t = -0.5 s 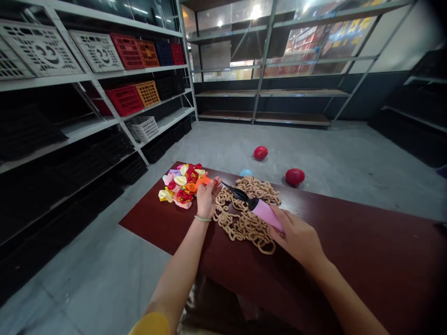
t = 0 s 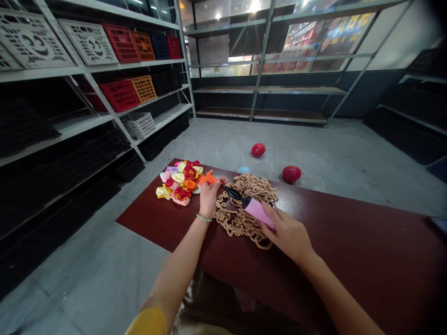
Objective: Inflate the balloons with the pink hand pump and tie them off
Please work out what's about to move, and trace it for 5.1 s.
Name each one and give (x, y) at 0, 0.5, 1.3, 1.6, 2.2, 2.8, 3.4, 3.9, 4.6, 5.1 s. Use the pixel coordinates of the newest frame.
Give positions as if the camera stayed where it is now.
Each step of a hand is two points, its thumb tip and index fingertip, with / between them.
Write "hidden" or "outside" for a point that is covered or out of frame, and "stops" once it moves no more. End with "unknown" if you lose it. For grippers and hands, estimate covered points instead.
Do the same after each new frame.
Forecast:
orange balloon: (208, 179) (227, 176) (220, 153) (199, 122) (225, 122) (227, 140) (241, 135) (200, 121) (212, 125) (201, 125)
pink hand pump: (256, 210) (262, 208) (264, 212) (259, 210) (262, 211) stops
left hand: (220, 180)/(213, 172) (233, 170)/(241, 178) (237, 169)/(242, 178) (216, 134)/(220, 145) (236, 142)/(238, 152) (240, 155)/(242, 164) (247, 162)/(249, 174) (226, 140)/(230, 150) (235, 143)/(238, 153) (225, 132)/(228, 141)
right hand: (264, 221)/(262, 203) (266, 221)/(269, 199) (265, 223)/(267, 204) (260, 224)/(262, 205) (259, 226)/(259, 209) (257, 226)/(254, 213) (261, 227)/(260, 211) stops

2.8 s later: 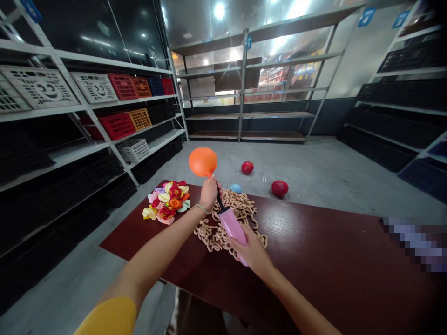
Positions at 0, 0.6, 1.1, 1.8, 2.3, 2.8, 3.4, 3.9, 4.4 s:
orange balloon: (203, 162) (213, 158) (178, 149) (188, 151) (179, 152) (232, 158) (237, 162) (190, 150) (176, 160)
pink hand pump: (232, 226) (236, 226) (233, 227) (234, 224) (232, 223) (236, 222) (239, 223) (240, 221) (234, 222)
left hand: (215, 174)/(217, 181) (219, 179)/(222, 189) (200, 162)/(204, 170) (208, 164)/(211, 172) (200, 156)/(203, 163) (222, 174)/(224, 183) (225, 176)/(229, 186) (214, 164)/(218, 172) (199, 163)/(202, 169)
right hand: (231, 237)/(231, 225) (235, 238)/(236, 223) (234, 239)/(234, 224) (233, 237)/(235, 224) (233, 238)/(234, 223) (236, 234)/(236, 224) (238, 232)/(240, 221) (240, 233)/(241, 219) (238, 237)/(240, 219)

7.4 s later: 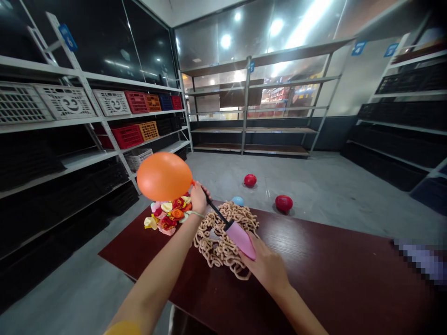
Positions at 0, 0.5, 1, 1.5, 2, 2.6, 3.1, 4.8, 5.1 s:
orange balloon: (164, 177) (186, 166) (195, 184) (173, 165) (190, 158) (193, 179) (193, 180) (191, 184) (168, 158)
left hand: (200, 182)/(203, 188) (203, 183)/(206, 189) (216, 197)/(221, 206) (205, 181)/(209, 188) (204, 176)/(207, 184) (208, 187)/(212, 196) (217, 194)/(222, 204) (209, 188)/(213, 197) (201, 182)/(205, 187)

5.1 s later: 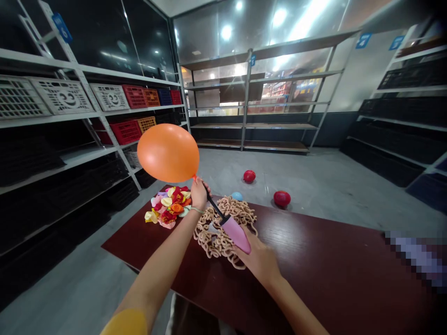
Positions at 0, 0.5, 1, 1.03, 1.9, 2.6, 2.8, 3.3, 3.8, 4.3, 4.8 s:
orange balloon: (168, 154) (196, 174) (162, 162) (163, 162) (250, 176) (272, 189) (276, 195) (284, 196) (283, 194) (265, 191) (227, 189)
pink hand pump: (235, 233) (241, 227) (242, 223) (240, 225) (235, 234) stops
left hand: (201, 177)/(204, 182) (213, 182)/(217, 190) (199, 186)/(204, 190) (200, 187)/(204, 191) (227, 211)/(224, 215) (236, 214)/(235, 221) (237, 215)/(235, 222) (237, 208)/(237, 219) (237, 222)/(233, 220) (227, 222)/(227, 222) (208, 208)/(208, 207)
right hand: (239, 245)/(241, 225) (245, 239)/(248, 220) (253, 234)/(251, 217) (252, 235)/(249, 218) (244, 217)/(236, 195) (245, 209)/(235, 202) (242, 212)/(239, 208) (251, 212)/(244, 208) (252, 215)/(242, 212) (235, 215)/(227, 211) (240, 233)/(232, 231)

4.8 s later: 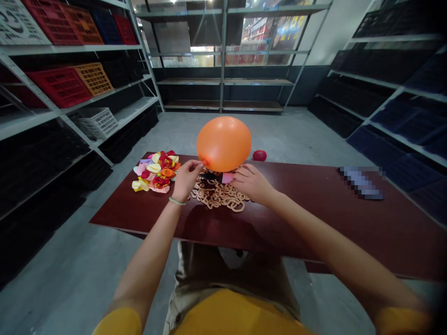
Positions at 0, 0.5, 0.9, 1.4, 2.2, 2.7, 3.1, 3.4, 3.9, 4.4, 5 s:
orange balloon: (223, 143) (227, 144) (242, 150) (257, 156) (272, 168) (273, 163) (276, 150) (262, 132) (247, 99) (256, 148) (268, 168)
short beige string: hidden hidden (254, 168) (275, 152) (237, 149) (245, 146) (247, 153) (247, 146) (248, 146) (253, 151) (253, 151)
left hand: (205, 165)/(204, 165) (204, 168)/(204, 169) (215, 165)/(214, 166) (225, 163)/(224, 164) (232, 161)/(233, 162) (237, 159)/(236, 161) (241, 155)/(238, 157) (240, 146)/(237, 148) (244, 145)/(245, 148) (237, 150)/(236, 155) (244, 165)/(253, 160)
right hand: (238, 183)/(229, 184) (234, 185)/(231, 185) (257, 165)/(251, 163) (276, 132)/(277, 132) (238, 138)/(243, 144) (250, 139)/(254, 145) (254, 146)/(253, 154) (264, 148)/(254, 145) (261, 141)/(251, 145) (271, 147)/(263, 150) (268, 142)/(257, 144)

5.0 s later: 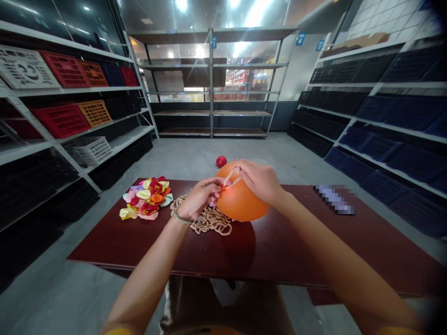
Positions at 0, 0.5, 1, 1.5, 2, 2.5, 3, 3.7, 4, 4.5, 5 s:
orange balloon: (242, 192) (247, 195) (260, 240) (248, 217) (246, 214) (244, 212) (243, 211) (241, 207) (240, 208) (234, 198) (236, 185)
short beige string: (230, 178) (226, 188) (219, 189) (222, 187) (222, 192) (220, 196) (217, 192) (215, 194) (217, 196) (220, 188) (209, 177)
left hand: (223, 190)/(230, 185) (229, 191)/(226, 204) (234, 199)/(230, 213) (221, 188)/(224, 201) (220, 188)/(220, 203) (219, 195)/(218, 197) (224, 197)/(221, 199) (217, 190)/(214, 192) (220, 192)/(216, 193) (212, 187)/(211, 195) (204, 182)/(203, 187)
right hand: (240, 170)/(234, 172) (233, 184)/(229, 179) (214, 184)/(215, 181) (228, 188)/(225, 187) (227, 191)/(229, 194) (231, 192)/(234, 197) (225, 193)/(227, 196) (226, 190)/(224, 190) (223, 190)/(224, 194) (234, 188)/(232, 192) (251, 179)/(250, 169)

